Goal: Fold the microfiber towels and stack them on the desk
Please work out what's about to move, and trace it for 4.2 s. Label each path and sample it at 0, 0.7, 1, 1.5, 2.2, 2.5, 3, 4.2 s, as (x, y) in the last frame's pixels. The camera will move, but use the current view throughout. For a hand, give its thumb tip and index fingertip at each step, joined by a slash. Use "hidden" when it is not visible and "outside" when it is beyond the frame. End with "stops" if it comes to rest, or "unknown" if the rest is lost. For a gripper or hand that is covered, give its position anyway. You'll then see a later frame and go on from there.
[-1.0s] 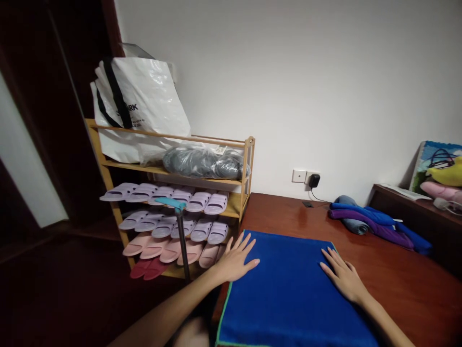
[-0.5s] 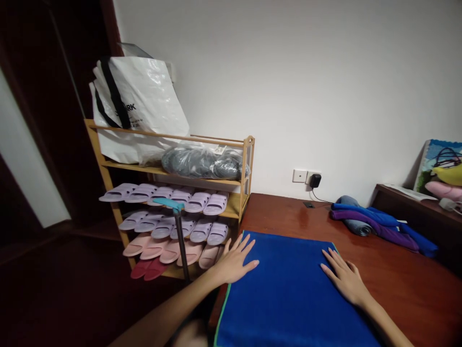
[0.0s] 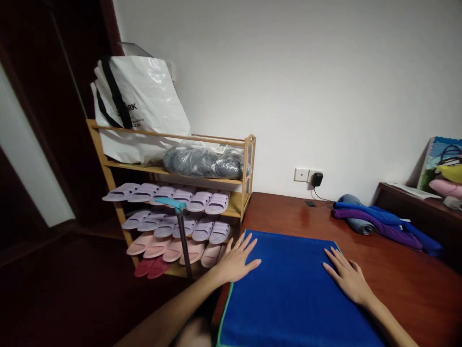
blue microfiber towel with green trim: (292, 281) (292, 277) (293, 276) (293, 277) (292, 276) (292, 277) (296, 277) (288, 236)
right hand: (325, 267)/(325, 250) (323, 262)/(324, 246) (319, 259)/(330, 241) (314, 274)/(318, 256) (314, 274)/(318, 255) (313, 271)/(317, 253) (320, 304)/(322, 275) (297, 247)/(301, 234)

